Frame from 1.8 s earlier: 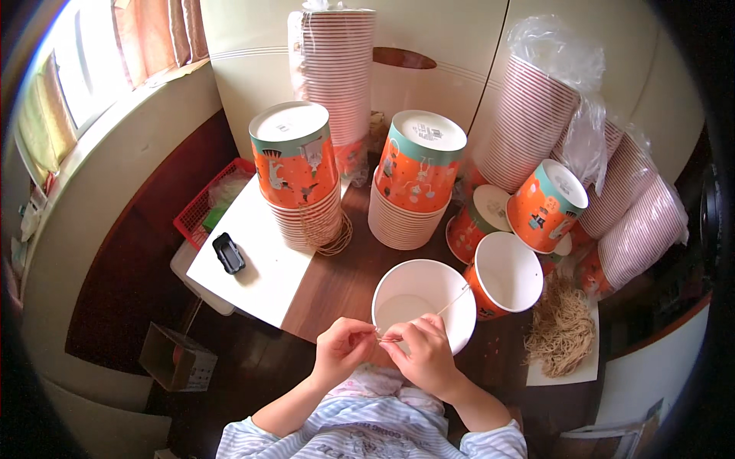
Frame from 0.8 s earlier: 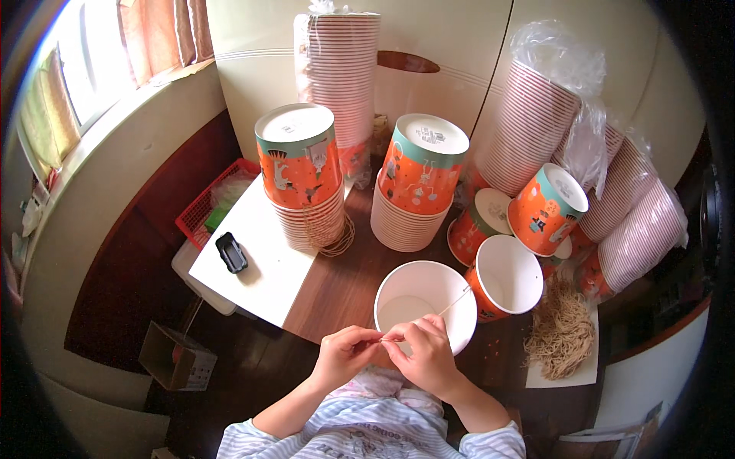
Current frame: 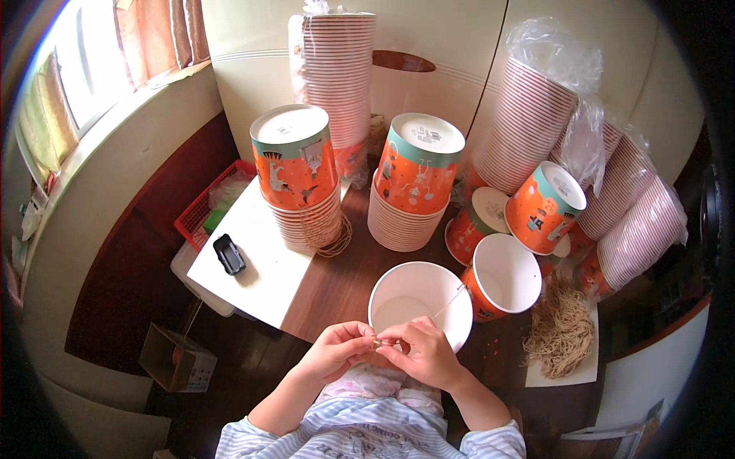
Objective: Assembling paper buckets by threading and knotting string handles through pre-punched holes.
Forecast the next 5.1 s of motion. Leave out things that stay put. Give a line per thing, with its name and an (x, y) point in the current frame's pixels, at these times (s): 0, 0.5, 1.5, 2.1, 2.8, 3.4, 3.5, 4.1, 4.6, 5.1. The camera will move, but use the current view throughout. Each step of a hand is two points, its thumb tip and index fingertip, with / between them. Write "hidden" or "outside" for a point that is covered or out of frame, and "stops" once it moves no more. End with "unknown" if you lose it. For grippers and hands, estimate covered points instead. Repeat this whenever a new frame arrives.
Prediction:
orange and teal paper bucket: (419, 302) (420, 302) (416, 305) (416, 309) (411, 309) (409, 307) (409, 307) (402, 303) (401, 292) (402, 292)
tan string handle: (442, 309) (440, 310) (435, 312) (435, 321) (423, 326) (420, 324) (421, 324) (417, 323) (425, 317) (418, 322)
left hand: (368, 339)/(370, 339) (372, 347)/(380, 338) (353, 325)/(349, 327) (353, 343)/(351, 342) (352, 358)/(349, 353) (375, 364)/(375, 361) (375, 362)/(375, 360) (361, 350)/(364, 352) (368, 347)/(371, 347) (374, 351)/(379, 350)
right hand: (382, 350)/(386, 342) (387, 341)/(391, 338) (390, 342)/(393, 340) (390, 365)/(384, 359) (384, 374)/(383, 370) (384, 371)/(387, 371) (384, 372)/(388, 371) (393, 368)/(393, 374) (406, 358)/(407, 359) (384, 358)/(384, 352)

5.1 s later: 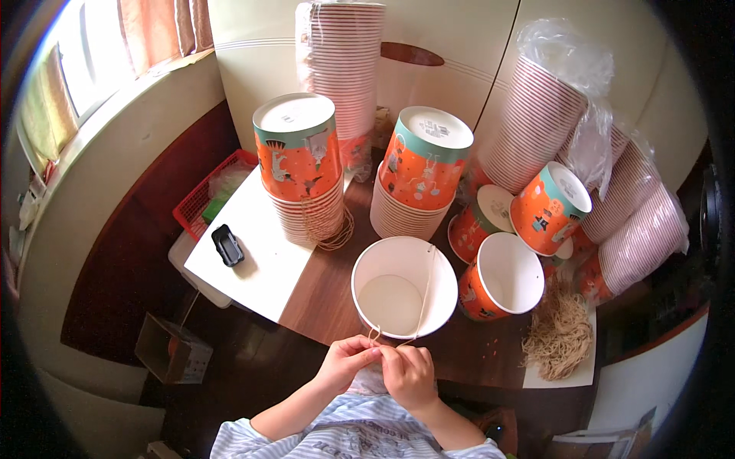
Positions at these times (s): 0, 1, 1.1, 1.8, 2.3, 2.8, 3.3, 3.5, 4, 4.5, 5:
orange and teal paper bucket: (404, 288) (425, 294) (426, 293) (428, 292) (431, 286) (434, 286) (357, 347) (295, 234) (294, 104) (301, 125) (301, 142)
tan string handle: (419, 320) (430, 323) (430, 323) (453, 335) (454, 330) (453, 338) (442, 327) hidden hidden hidden hidden
left hand: (374, 348)/(379, 347) (381, 319)/(383, 325) (382, 318)/(384, 324) (403, 338)/(408, 338) (407, 329)/(410, 331) (381, 296)/(395, 281) (307, 276)/(320, 274) (239, 159)/(253, 164) (261, 96)/(266, 102) (252, 102)/(277, 105) (252, 124)/(274, 124)
right hand: (383, 355)/(384, 349) (392, 362)/(395, 364) (392, 362)/(396, 363) (406, 357)/(407, 351) (408, 349)/(410, 351) (423, 357)/(430, 361) (453, 347)/(460, 348) (407, 228)/(415, 205) (320, 128)/(352, 83) (325, 130)/(336, 126) (325, 152)/(336, 136)

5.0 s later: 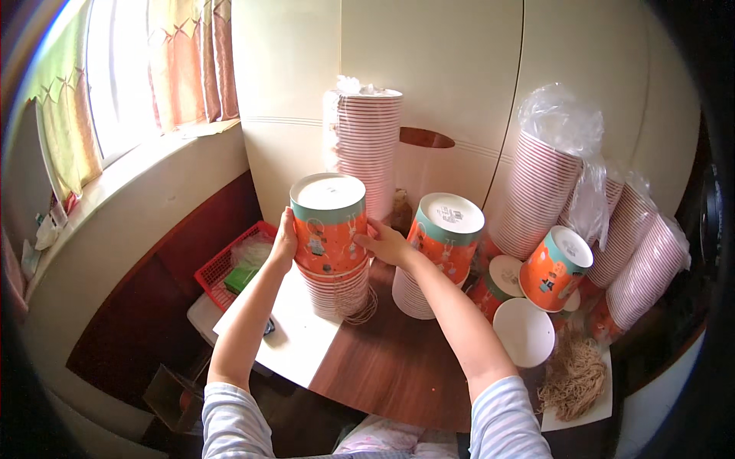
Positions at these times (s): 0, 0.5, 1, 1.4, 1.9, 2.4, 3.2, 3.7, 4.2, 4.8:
orange and teal paper bucket: (524, 333) (524, 333) (524, 333) (524, 333) (524, 333) (519, 338) (493, 367) (476, 377) stops
left hand: (284, 207)/(302, 206) (284, 212)/(305, 211) (287, 213)/(308, 216) (284, 223)/(303, 220) (303, 300)/(303, 290) (383, 380)/(381, 371) (405, 386)/(410, 367) (398, 381)/(403, 359) (380, 382)/(380, 370) (421, 377)/(425, 368)
right hand: (352, 237)/(360, 220) (350, 243)/(363, 221) (352, 245)/(364, 225) (351, 247)/(361, 225) (454, 254)/(457, 234) (504, 371)/(511, 352) (473, 411)/(468, 398) (494, 419)/(506, 408) (563, 393)/(562, 396) (554, 360)/(550, 359)

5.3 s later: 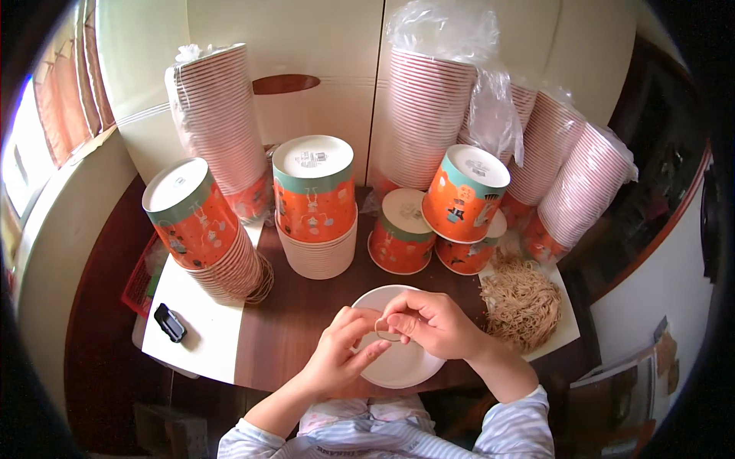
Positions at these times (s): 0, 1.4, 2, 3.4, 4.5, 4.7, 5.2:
tan string handle: (378, 327) (356, 319) (433, 316) (429, 313) (319, 340) (318, 340) (352, 329)
left hand: (386, 346)/(387, 322) (340, 327)/(334, 321) (330, 333)/(325, 332) (335, 338)/(334, 334) (283, 344)/(289, 348) (263, 328)/(265, 338) (350, 334)/(350, 328)
right hand: (390, 322)/(385, 323) (358, 325)/(354, 317) (383, 336)/(386, 334) (356, 328)/(357, 324) (360, 340)/(350, 332) (367, 343)/(358, 335) (368, 332)/(358, 330)

